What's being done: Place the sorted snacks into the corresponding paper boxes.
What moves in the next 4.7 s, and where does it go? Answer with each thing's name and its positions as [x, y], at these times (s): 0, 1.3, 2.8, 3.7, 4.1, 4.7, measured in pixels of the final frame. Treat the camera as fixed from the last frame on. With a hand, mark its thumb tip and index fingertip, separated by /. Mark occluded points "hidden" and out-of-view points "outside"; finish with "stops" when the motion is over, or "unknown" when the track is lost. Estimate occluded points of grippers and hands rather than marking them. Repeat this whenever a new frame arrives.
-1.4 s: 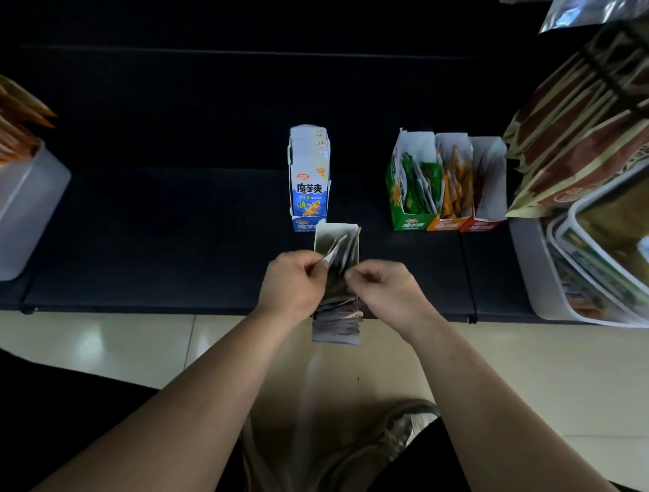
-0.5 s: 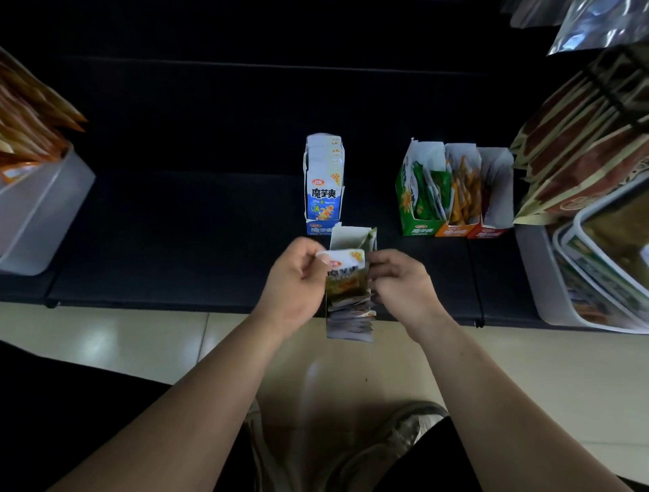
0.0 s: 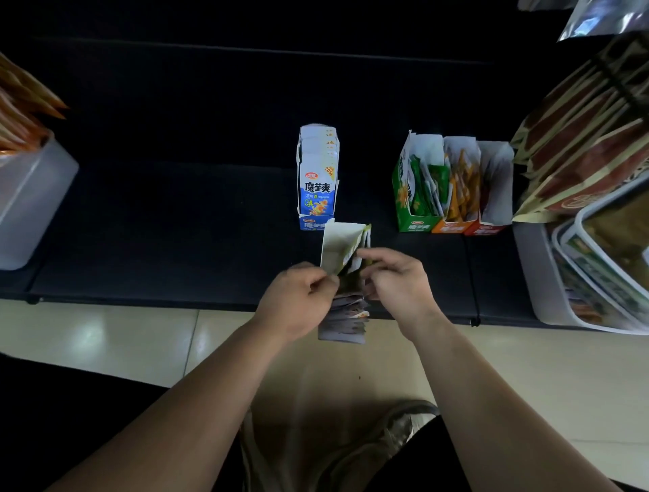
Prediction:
olive-brown paper snack box: [345, 284] [345, 284] [345, 284] [339, 283] [336, 283] [368, 262]
olive snack packet: [357, 254] [367, 226] hidden hidden hidden hidden
olive snack packet: hidden hidden [352, 253] [347, 268] [341, 266] [368, 247]
olive snack packet: hidden hidden [368, 248] [359, 238] [358, 232] [380, 219]
left hand: [334, 278]/[327, 295] [322, 270]/[323, 260] [343, 262]/[347, 271] [331, 269]/[345, 272] [331, 269]/[338, 262] [352, 246]/[358, 251]
right hand: [379, 280]/[357, 255] [381, 214]/[387, 223] [367, 261]/[364, 254] [383, 238]/[377, 238] [383, 234]/[377, 234] [403, 224]/[397, 223]

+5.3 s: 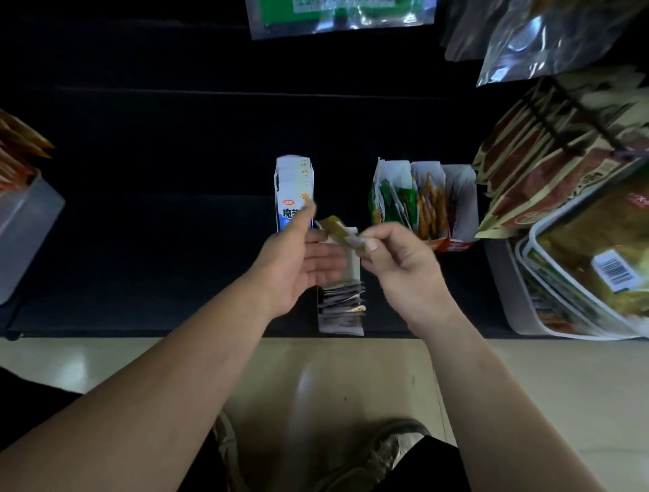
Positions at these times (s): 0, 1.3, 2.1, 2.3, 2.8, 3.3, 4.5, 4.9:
olive-brown paper snack box: [341, 286] [339, 279] [338, 274] [338, 273] [335, 236] [329, 203] stops
green paper snack box: [392, 198] [392, 198] [392, 198] [392, 198] [392, 198] [392, 198] [385, 243] [339, 315]
left hand: [318, 213]/[335, 241] [333, 339]/[326, 276] [327, 303]/[328, 278] [323, 307]/[324, 282] [324, 276]/[327, 250] [315, 254]/[315, 236] [377, 295]/[375, 291] [334, 378]/[334, 375]
right hand: [366, 244]/[357, 244] [374, 282]/[355, 263] [345, 287]/[347, 271] [352, 284]/[360, 278] [334, 286]/[352, 238] [328, 244]/[349, 204] [377, 284]/[391, 265] [334, 370]/[361, 341]

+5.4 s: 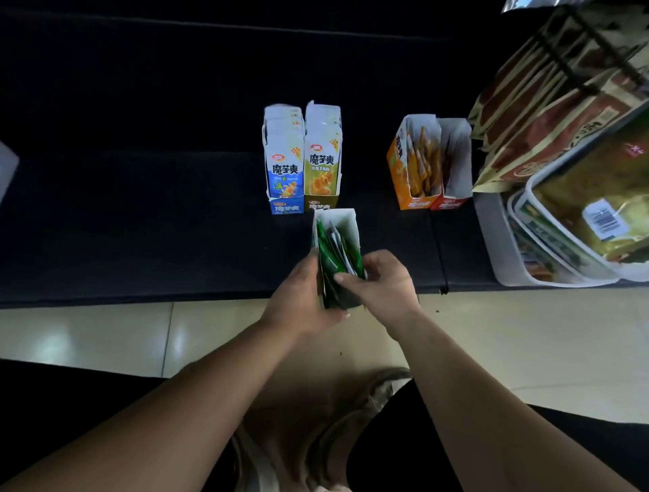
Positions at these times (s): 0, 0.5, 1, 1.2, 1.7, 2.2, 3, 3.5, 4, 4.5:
green paper snack box: [338, 259] [334, 255] [336, 255] [334, 251] [337, 250] [335, 242] [329, 241] stops
green snack packet: hidden hidden [316, 241] [311, 242] [316, 231] [298, 255] [324, 265] [323, 275] stops
left hand: [350, 312]/[334, 254] [330, 258]/[312, 267] [322, 255]/[303, 272] [319, 258]/[306, 269] [321, 244]/[303, 260] [285, 234]/[286, 232] [315, 257]/[322, 253] [305, 279]/[318, 273] [296, 269]/[306, 258] [322, 256]/[325, 245]
right hand: [337, 277]/[356, 268] [327, 268]/[356, 268] [353, 248]/[365, 263] [351, 232]/[365, 255] [345, 270]/[364, 253] [332, 245]/[346, 260] [344, 266]/[341, 272] [331, 285]/[330, 279] [320, 283]/[320, 281] [337, 262]/[323, 267]

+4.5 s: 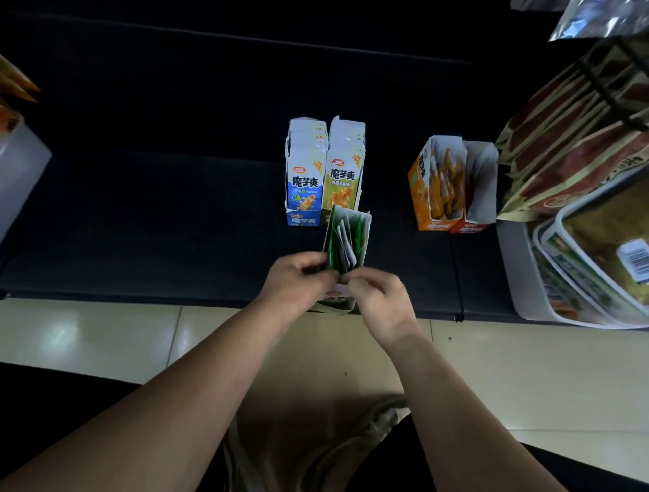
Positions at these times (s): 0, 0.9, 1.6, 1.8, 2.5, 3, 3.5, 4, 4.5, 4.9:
green snack packet: [334, 256] [311, 250] [355, 252] [375, 253] [341, 299] hidden hidden hidden hidden hidden
green snack packet: hidden hidden hidden hidden [331, 252] [325, 263] [323, 261] [358, 267] [349, 263] [346, 267]
left hand: [336, 274]/[340, 263] [285, 236]/[287, 237] [330, 293]/[329, 275] [327, 290]/[335, 264] [347, 267]/[343, 267] [329, 254]/[322, 248] [301, 237]/[304, 241] [347, 260]/[351, 256] [340, 281]/[346, 259] [329, 283]/[342, 258]
right hand: [352, 283]/[337, 286] [345, 281]/[342, 265] [378, 264]/[380, 253] [394, 245]/[393, 244] [359, 292]/[338, 289] [336, 282]/[345, 256] [359, 248]/[362, 288] [371, 261]/[364, 266] [361, 277]/[354, 271] [352, 271]/[352, 266]

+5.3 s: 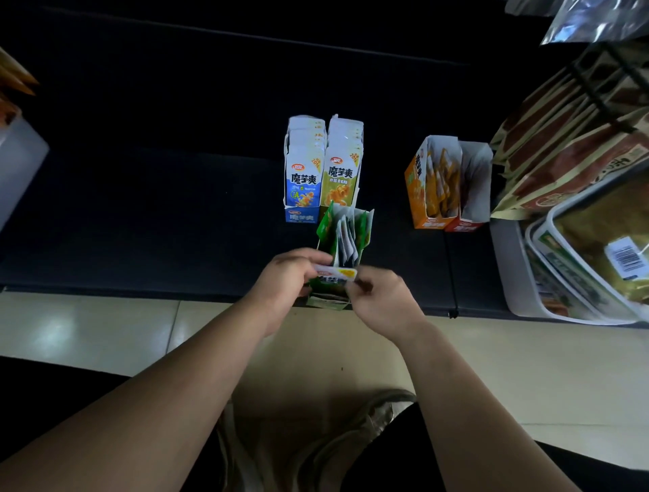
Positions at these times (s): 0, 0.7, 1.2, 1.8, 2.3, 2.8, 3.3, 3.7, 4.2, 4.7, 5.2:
green snack packet: hidden [344, 256] [316, 246] [344, 256] [359, 249] [345, 264] hidden hidden hidden hidden hidden
green snack packet: hidden hidden hidden hidden [313, 224] [334, 282] hidden hidden hidden hidden hidden
green snack packet: hidden hidden hidden hidden hidden [325, 226] [325, 226] [325, 222] [337, 250] [319, 221] [350, 253]
left hand: [311, 275]/[335, 261] [350, 272]/[343, 280] [307, 246]/[310, 241] [317, 251]/[321, 266] [311, 238]/[313, 218] [313, 269]/[333, 257] [312, 254]/[318, 244] [324, 238]/[326, 226] [305, 239]/[326, 235] [296, 242]/[299, 217] [320, 266]/[344, 254]
right hand: [353, 286]/[340, 286] [350, 282]/[348, 280] [344, 260]/[345, 268] [374, 250]/[366, 258] [377, 251]/[371, 248] [363, 258]/[357, 257] [357, 272]/[343, 262] [345, 277]/[330, 263] [364, 241]/[351, 250] [367, 229]/[352, 243] [357, 259]/[357, 239]

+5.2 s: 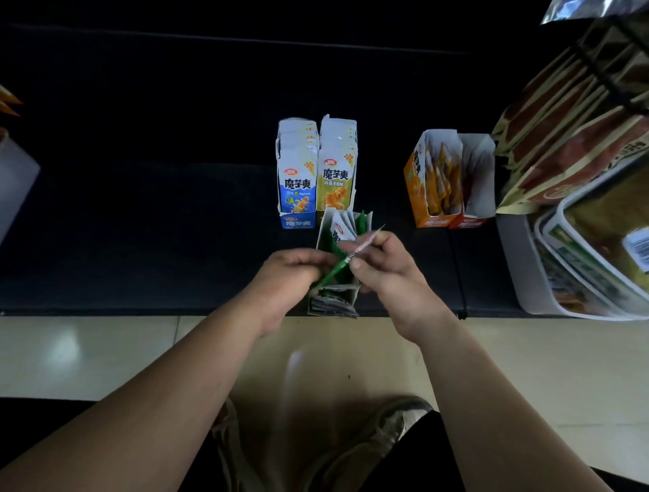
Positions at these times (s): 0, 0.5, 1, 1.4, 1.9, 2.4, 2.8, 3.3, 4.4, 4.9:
green snack packet: hidden hidden hidden [343, 254] [344, 245] [332, 252] [342, 285] hidden hidden hidden
green snack packet: hidden hidden hidden hidden hidden hidden [332, 244] [338, 248] [338, 279] hidden
left hand: [316, 275]/[341, 262] [312, 270]/[330, 252] [337, 257]/[340, 229] [370, 274]/[353, 263] [339, 247]/[336, 262] [309, 223]/[314, 226] [334, 278]/[338, 284] [337, 259]/[327, 275] [320, 277]/[339, 280] [342, 254]/[349, 244]
right hand: [355, 266]/[354, 245] [362, 272]/[354, 265] [376, 277]/[358, 266] [375, 278]/[358, 254] [364, 270]/[355, 237] [348, 260]/[353, 242] [365, 264]/[357, 254] [364, 268]/[350, 258] [392, 233]/[387, 233] [361, 242]/[350, 247]

